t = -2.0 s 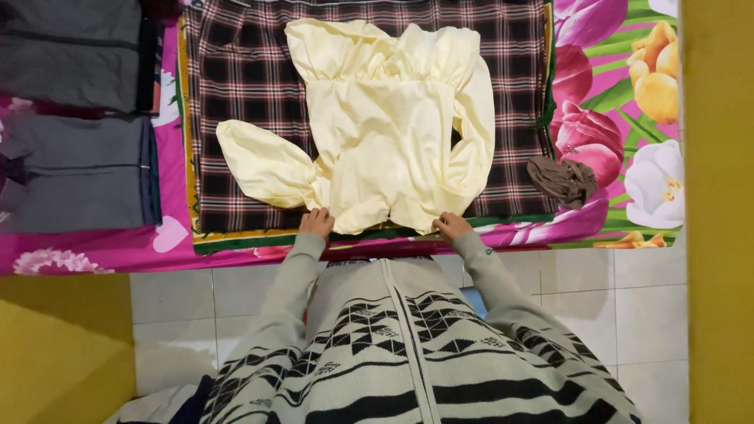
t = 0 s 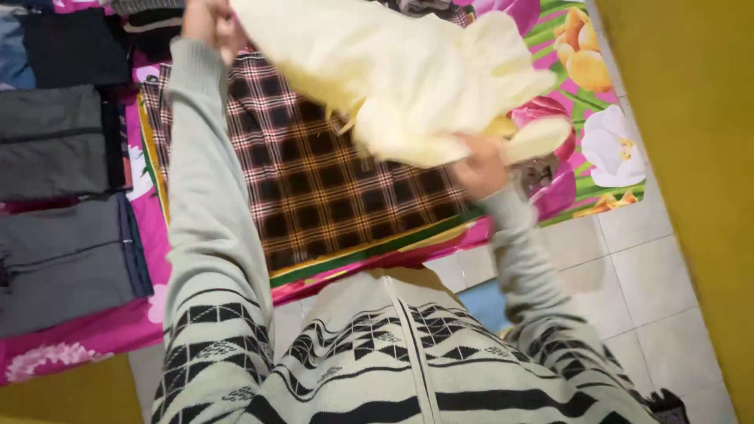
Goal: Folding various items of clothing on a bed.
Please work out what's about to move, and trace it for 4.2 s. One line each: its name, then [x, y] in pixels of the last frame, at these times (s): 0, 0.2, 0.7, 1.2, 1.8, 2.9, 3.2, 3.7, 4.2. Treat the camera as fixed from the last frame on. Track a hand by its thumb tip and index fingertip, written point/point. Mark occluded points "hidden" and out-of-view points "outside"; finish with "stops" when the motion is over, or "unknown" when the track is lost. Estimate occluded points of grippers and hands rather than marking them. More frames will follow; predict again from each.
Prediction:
pale yellow blouse: [406, 73] [367, 123] [332, 148] [340, 162] [353, 172] [358, 170] [359, 180] [359, 174] [361, 167]
left hand: outside [264, 100]/[252, 82] [210, 131]/[210, 116] [288, 217]/[238, 227] [290, 271]/[290, 270] [310, 282]/[301, 285] [317, 287]/[301, 293] [264, 215]/[241, 215] [251, 143]/[263, 149]
right hand: [452, 154]/[440, 133] [358, 212]/[348, 192] [307, 247]/[303, 226] [408, 211]/[400, 202] [465, 189]/[464, 188] [475, 154]/[478, 140] [420, 124]/[410, 111] [435, 114]/[441, 103] [373, 71]/[356, 63]

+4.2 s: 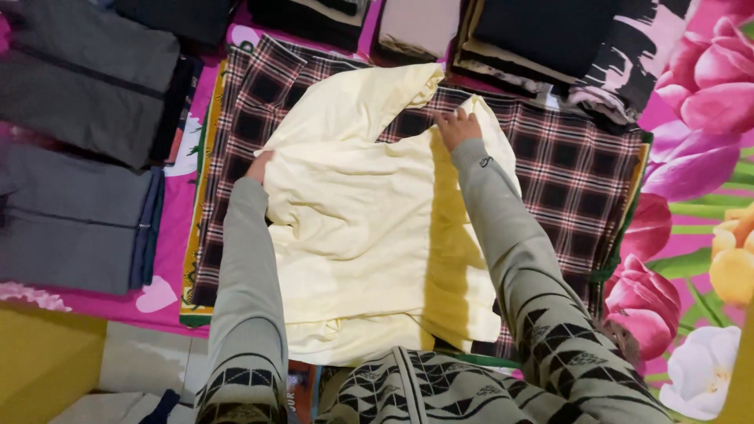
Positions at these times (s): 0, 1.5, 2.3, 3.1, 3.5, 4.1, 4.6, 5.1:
pale yellow blouse: [379, 224] [394, 217] [389, 212] [395, 174] [395, 165] [398, 163] [394, 181] [403, 189]
left hand: [269, 146]/[282, 151] [285, 300]/[277, 299] [306, 317]/[314, 310] [285, 184]/[291, 175] [288, 224]/[271, 212] [325, 247]/[311, 240] [309, 239]/[280, 231] [280, 231]/[277, 226]
right hand: [445, 125]/[430, 105] [490, 299]/[505, 287] [476, 303]/[474, 290] [499, 179]/[504, 160] [426, 215]/[434, 189] [354, 284]/[374, 247] [435, 233]/[424, 208] [526, 188]/[518, 192]

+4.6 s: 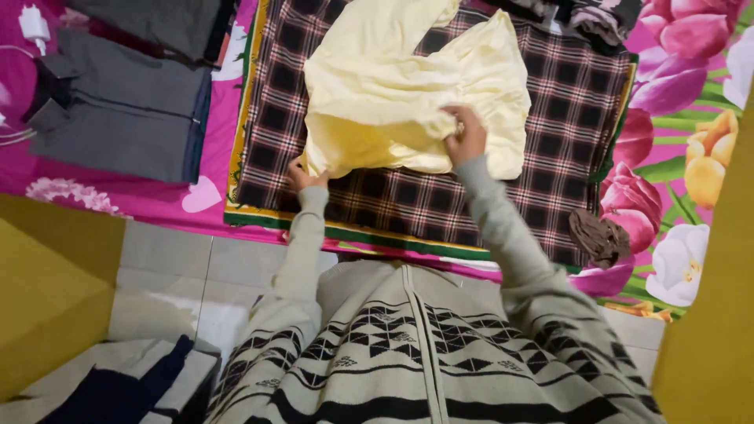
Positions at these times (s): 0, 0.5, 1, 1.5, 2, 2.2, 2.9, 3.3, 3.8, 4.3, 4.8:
pale yellow blouse: [410, 104] [418, 112] [408, 124] [403, 124] [407, 94] [407, 94] [401, 86] [405, 99] [398, 121] [392, 93] [390, 95]
left hand: [329, 161]/[301, 152] [298, 160]/[295, 156] [303, 197]/[305, 189] [366, 178]/[371, 150] [359, 146]/[353, 116] [315, 67]/[298, 47] [299, 23]/[290, 19] [297, 65]/[292, 65] [306, 110]/[293, 105] [287, 33]/[278, 28] [294, 47]/[276, 23]
right hand: [453, 136]/[445, 108] [539, 76]/[533, 77] [508, 181]/[502, 171] [493, 138]/[507, 126] [452, 123]/[458, 97] [488, 56]/[489, 28] [496, 26]/[501, 14] [516, 90]/[517, 80] [492, 125]/[502, 112] [509, 40]/[511, 33] [473, 64]/[471, 46]

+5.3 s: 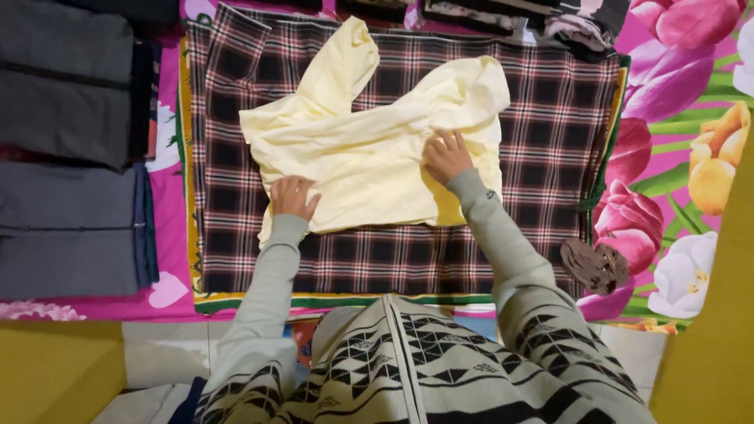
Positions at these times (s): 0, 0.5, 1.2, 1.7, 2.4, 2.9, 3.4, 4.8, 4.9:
pale yellow blouse: [371, 155] [379, 188] [387, 198] [415, 201] hidden hidden [686, 210] [372, 211] [378, 209]
left hand: [320, 195]/[310, 181] [317, 286]/[324, 279] [291, 258]/[278, 251] [317, 295]/[290, 286] unknown
right hand: [423, 165]/[422, 147] [446, 282]/[442, 275] [321, 204]/[295, 193] [319, 171]/[317, 167] unknown

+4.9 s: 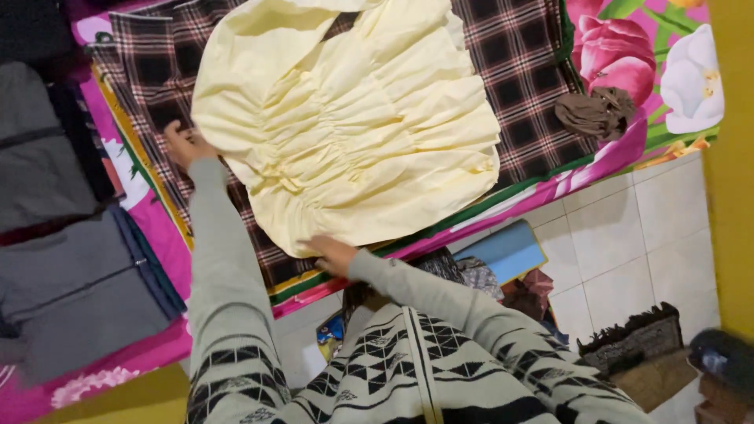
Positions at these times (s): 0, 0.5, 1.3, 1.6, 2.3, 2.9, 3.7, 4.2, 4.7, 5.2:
pale yellow blouse: [348, 120] [371, 127] [379, 149] [380, 147] [390, 85] [385, 68] [380, 70] [380, 70] [370, 77] [381, 86]
left hand: [197, 130]/[182, 123] [327, 228]/[304, 241] [320, 240]/[328, 247] [322, 250]/[315, 240] [293, 157]/[293, 147] [287, 157]/[285, 158] [319, 158]/[297, 143] [313, 165]/[298, 161] [355, 208]/[348, 197] [273, 176]/[321, 149]
right hand: [322, 259]/[305, 236] [490, 194]/[508, 180] [440, 267]/[443, 255] [478, 226]/[476, 207] [517, 33]/[524, 22] [519, 57]/[531, 55] [466, 58]/[479, 22] [454, 114]/[466, 103] [405, 182]/[398, 183] outside

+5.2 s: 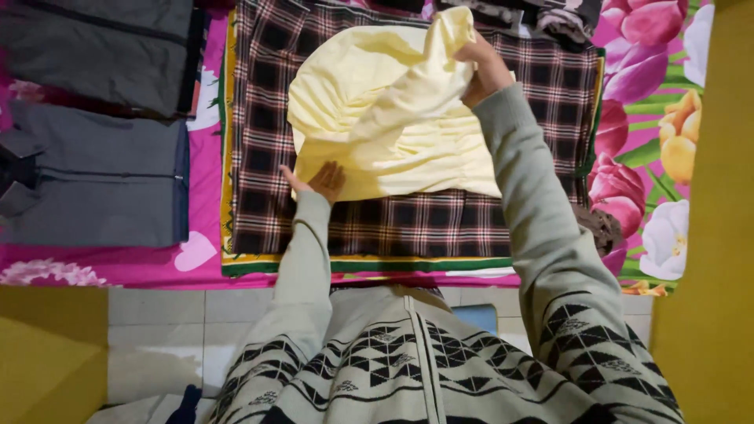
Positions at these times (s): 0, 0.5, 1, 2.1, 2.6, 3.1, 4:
pale yellow blouse: [395, 124] [399, 130] [408, 121] [408, 121] [401, 134] [393, 125] [385, 148]
left hand: [280, 165]/[328, 161] [309, 181]/[303, 179] [362, 175]/[346, 152] [290, 160]/[271, 149] [308, 100]/[296, 84] [281, 96]/[278, 90] [308, 149]/[306, 121]
right hand: [458, 58]/[447, 28] [505, 158]/[511, 135] [452, 147]/[461, 124] [510, 161]/[512, 155] [452, 101]/[445, 91] [489, 111]/[488, 101] [436, 127]/[449, 109]

